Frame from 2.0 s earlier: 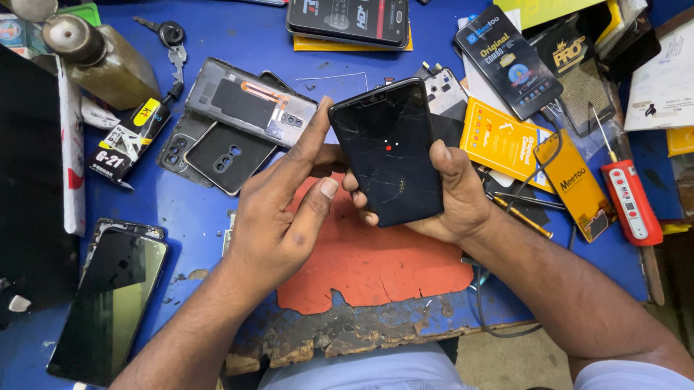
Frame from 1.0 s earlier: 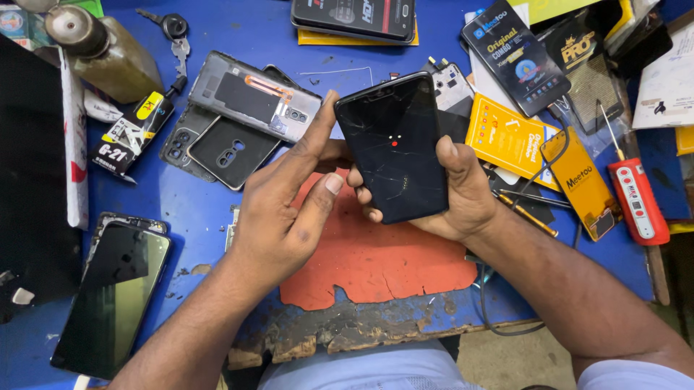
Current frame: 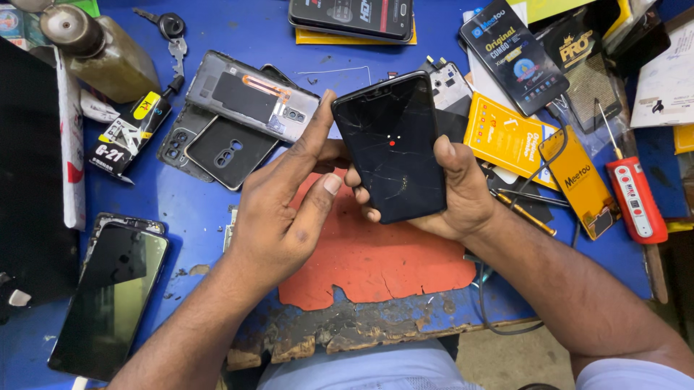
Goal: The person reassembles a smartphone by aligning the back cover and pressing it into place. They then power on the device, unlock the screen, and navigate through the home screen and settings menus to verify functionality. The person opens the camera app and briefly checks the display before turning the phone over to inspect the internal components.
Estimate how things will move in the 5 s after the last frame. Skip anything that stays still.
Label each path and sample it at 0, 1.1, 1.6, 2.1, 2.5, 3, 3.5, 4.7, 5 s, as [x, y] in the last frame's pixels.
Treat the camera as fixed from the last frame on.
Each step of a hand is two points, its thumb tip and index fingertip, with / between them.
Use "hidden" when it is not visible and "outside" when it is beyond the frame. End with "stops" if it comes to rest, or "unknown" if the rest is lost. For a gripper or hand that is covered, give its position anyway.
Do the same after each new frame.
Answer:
left hand: [336, 176]/[326, 95] [333, 179]/[326, 94] [333, 179]/[326, 94] [333, 180]/[326, 96] [332, 179]/[327, 98] [331, 179]/[323, 95] [330, 181]/[323, 97] [326, 164]/[325, 94] [321, 134]/[336, 125]
right hand: [449, 141]/[362, 133] [452, 139]/[362, 132] [449, 139]/[364, 133] [450, 141]/[363, 132] [448, 141]/[362, 131] [447, 140]/[360, 130] [447, 141]/[358, 131] [443, 137]/[358, 136] [441, 132]/[347, 137]

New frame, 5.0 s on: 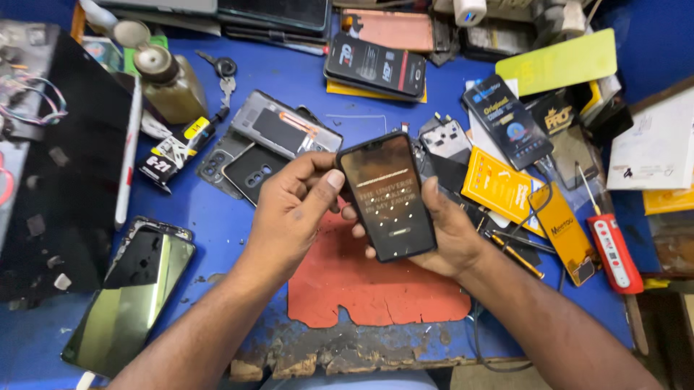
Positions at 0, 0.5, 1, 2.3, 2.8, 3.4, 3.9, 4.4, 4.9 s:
black smartphone with cracked screen: [388, 196] [367, 196] [378, 171] [355, 175] [353, 190] [356, 204] [340, 198] stops
left hand: [339, 175]/[351, 169] [325, 164]/[332, 163] [335, 184]/[362, 167] [311, 175]/[364, 170] [312, 172]/[370, 173] [314, 192]/[363, 187] [294, 183]/[359, 178] stops
right hand: [438, 177]/[359, 180] [395, 226]/[360, 183] [390, 209]/[372, 167] [394, 194]/[373, 140] [388, 237]/[359, 222] [389, 233]/[360, 214] [396, 235]/[368, 225] stops

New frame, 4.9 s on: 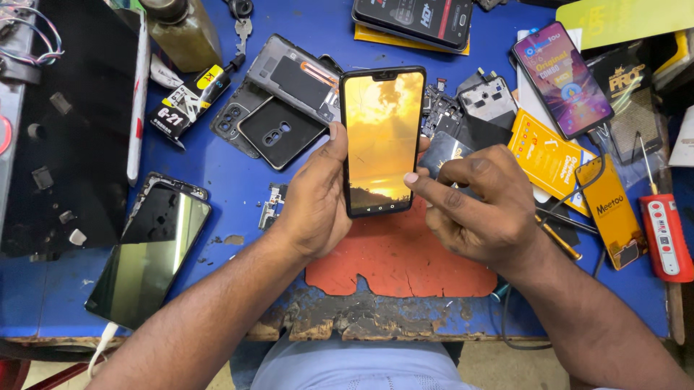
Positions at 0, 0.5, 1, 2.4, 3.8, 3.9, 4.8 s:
black smartphone with cracked screen: [382, 142] [385, 148] [386, 149] [389, 155] [381, 143] stops
left hand: [331, 120]/[401, 124] [337, 124]/[403, 131] [340, 126]/[397, 134] [344, 135]/[391, 136] [330, 124]/[385, 127] stops
right hand: [439, 190]/[411, 177] [443, 190]/[416, 169] [447, 180]/[425, 157] [423, 176]/[430, 134] [411, 190]/[408, 158] stops

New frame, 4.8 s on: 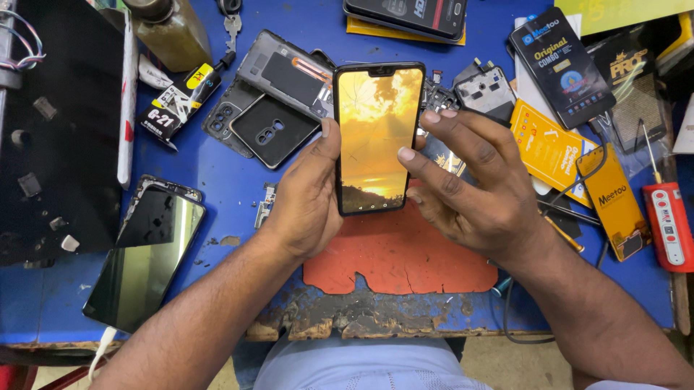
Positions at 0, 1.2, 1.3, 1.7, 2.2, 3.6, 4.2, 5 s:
left hand: [325, 122]/[383, 123] [324, 117]/[387, 119] [322, 116]/[386, 118] [314, 113]/[376, 111] [320, 120]/[378, 117] [320, 118]/[380, 120] [320, 119]/[380, 119] [327, 121]/[383, 124]
right hand: [408, 182]/[401, 154] [409, 185]/[402, 153] [410, 185]/[402, 156] [414, 178]/[395, 168] [412, 181]/[386, 169] [407, 181]/[387, 169] [397, 212]/[371, 196] [383, 220]/[358, 197]

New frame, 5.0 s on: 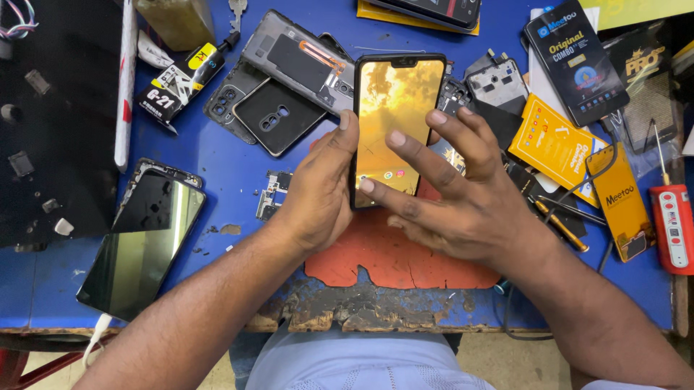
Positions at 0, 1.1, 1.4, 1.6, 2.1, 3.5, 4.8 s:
black smartphone with cracked screen: [395, 132] [386, 123] [401, 124] [412, 119] [426, 111] stops
left hand: [341, 112]/[396, 118] [331, 101]/[411, 100] [349, 106]/[413, 118] [344, 115]/[401, 106] [349, 119]/[402, 111] stops
right hand: [392, 217]/[369, 192] [448, 149]/[402, 147] [459, 147]/[402, 141] [465, 140]/[411, 139] [471, 133]/[419, 133] stops

